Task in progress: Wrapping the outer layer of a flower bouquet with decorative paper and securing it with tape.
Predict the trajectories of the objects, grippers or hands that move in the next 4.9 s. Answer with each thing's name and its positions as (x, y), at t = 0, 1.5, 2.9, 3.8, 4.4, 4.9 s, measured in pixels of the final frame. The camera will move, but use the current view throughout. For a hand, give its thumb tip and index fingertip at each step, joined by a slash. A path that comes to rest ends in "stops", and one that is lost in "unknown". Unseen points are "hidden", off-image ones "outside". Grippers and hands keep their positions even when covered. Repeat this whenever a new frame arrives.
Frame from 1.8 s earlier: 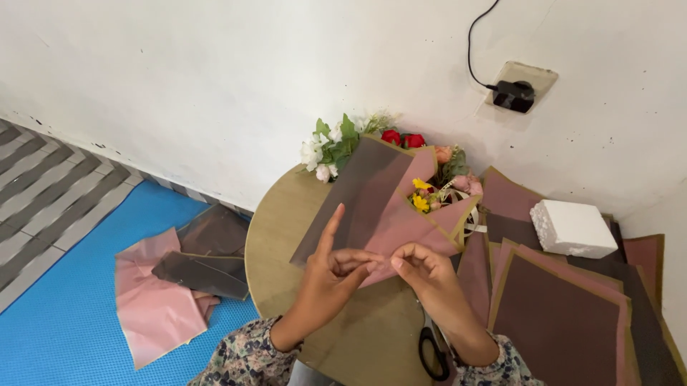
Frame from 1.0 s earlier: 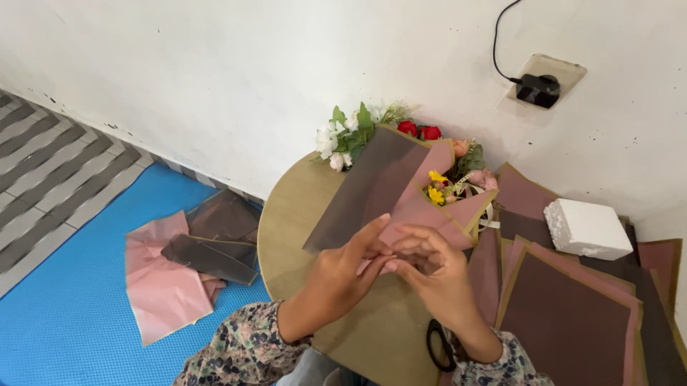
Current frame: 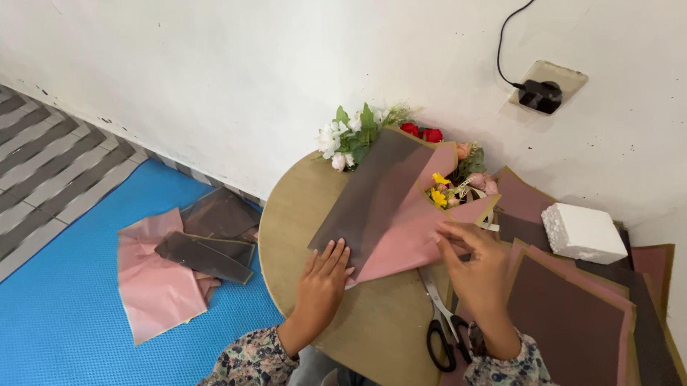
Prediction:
small piece of clear tape: (437, 233) (396, 233) (376, 254) hidden hidden hidden
left hand: (350, 270)/(348, 249) (353, 270)/(357, 253) (349, 275)/(372, 251) (348, 274)/(367, 250) stops
right hand: (436, 237)/(438, 225) (395, 231)/(403, 234) (379, 255)/(386, 251) (384, 245)/(403, 235) (396, 243)/(422, 227) (421, 242)/(415, 234)

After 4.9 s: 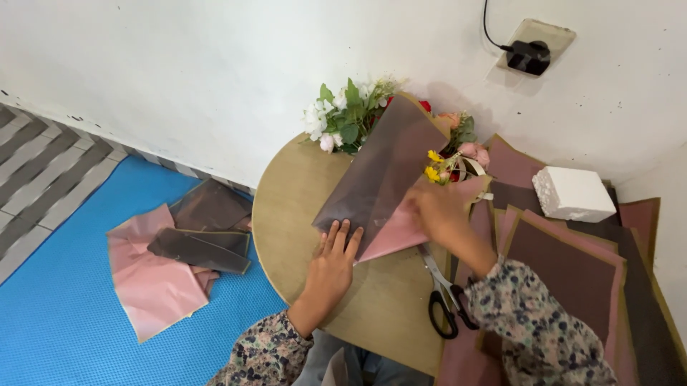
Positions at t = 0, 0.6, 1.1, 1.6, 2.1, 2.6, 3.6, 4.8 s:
left hand: (345, 253)/(360, 229) (345, 252)/(360, 229) (345, 253)/(358, 231) (352, 251)/(336, 205) (283, 267)/(287, 253) (318, 334)/(326, 347) (327, 331)/(333, 331) (379, 217)/(388, 200)
right hand: (414, 216)/(408, 209) (395, 223)/(382, 228) (397, 219)/(382, 225) (379, 236)/(371, 232) (374, 239)/(364, 235) (372, 238)/(360, 232) (371, 239)/(360, 232) (409, 193)/(394, 187)

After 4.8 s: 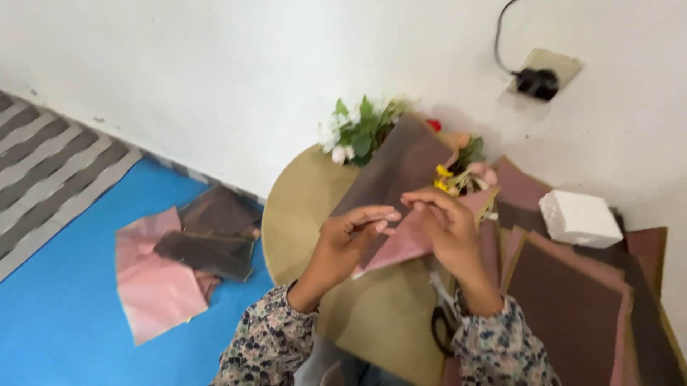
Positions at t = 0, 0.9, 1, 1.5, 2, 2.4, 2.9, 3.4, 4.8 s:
left hand: (389, 225)/(399, 209) (464, 209)/(473, 203) (465, 208)/(474, 204) (471, 208)/(479, 209) (473, 194)/(494, 180) (464, 221)/(474, 201) (526, 257)/(546, 230) (504, 234)/(506, 236) (258, 221)/(241, 193)
right hand: (418, 204)/(404, 197) (467, 204)/(462, 212) (469, 204)/(463, 212) (478, 205)/(469, 220) (491, 193)/(488, 190) (645, 240)/(617, 231) (551, 243)/(543, 274) (503, 254)/(511, 239) (662, 185)/(641, 185)

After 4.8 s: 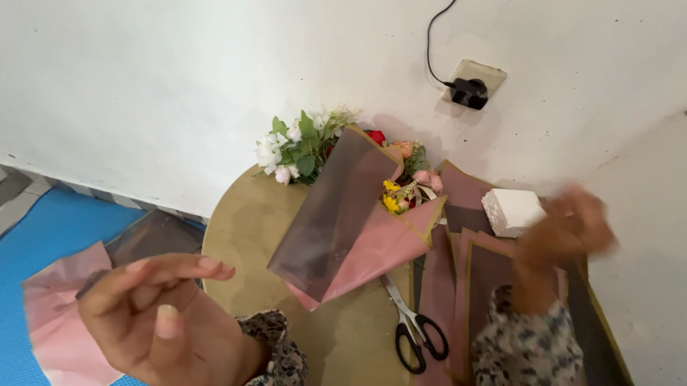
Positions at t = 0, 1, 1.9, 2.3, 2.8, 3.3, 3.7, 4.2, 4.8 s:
left hand: (161, 307)/(137, 270) (147, 265)/(194, 261) (182, 318)/(186, 258) (186, 324)/(196, 260) (162, 308)/(184, 259) (179, 282)/(221, 258) (233, 307)/(233, 264) (221, 323)/(229, 261) (312, 294)/(300, 254)
right hand: (582, 189)/(564, 189) (464, 167)/(464, 174) (485, 159)/(479, 181) (494, 158)/(487, 157) (507, 150)/(493, 167) (475, 182)/(469, 191) (427, 242)/(422, 242) (428, 233)/(421, 226) (506, 220)/(492, 229)

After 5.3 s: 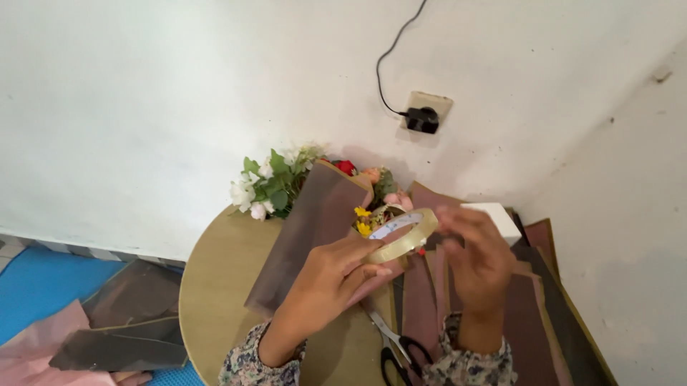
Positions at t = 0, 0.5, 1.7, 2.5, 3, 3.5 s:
roll of clear tape: (403, 236) (391, 224) (382, 252) (377, 266) (375, 261) (373, 261)
left hand: (383, 263)/(393, 251) (377, 258)/(383, 242) (385, 271)/(363, 268) (380, 274)/(334, 269) (395, 274)/(335, 265) (372, 267)/(330, 267)
right hand: (440, 243)/(440, 220) (488, 235)/(485, 242) (412, 267)/(405, 259) (412, 287)/(398, 276) (397, 283)/(402, 280) (421, 272)/(395, 258)

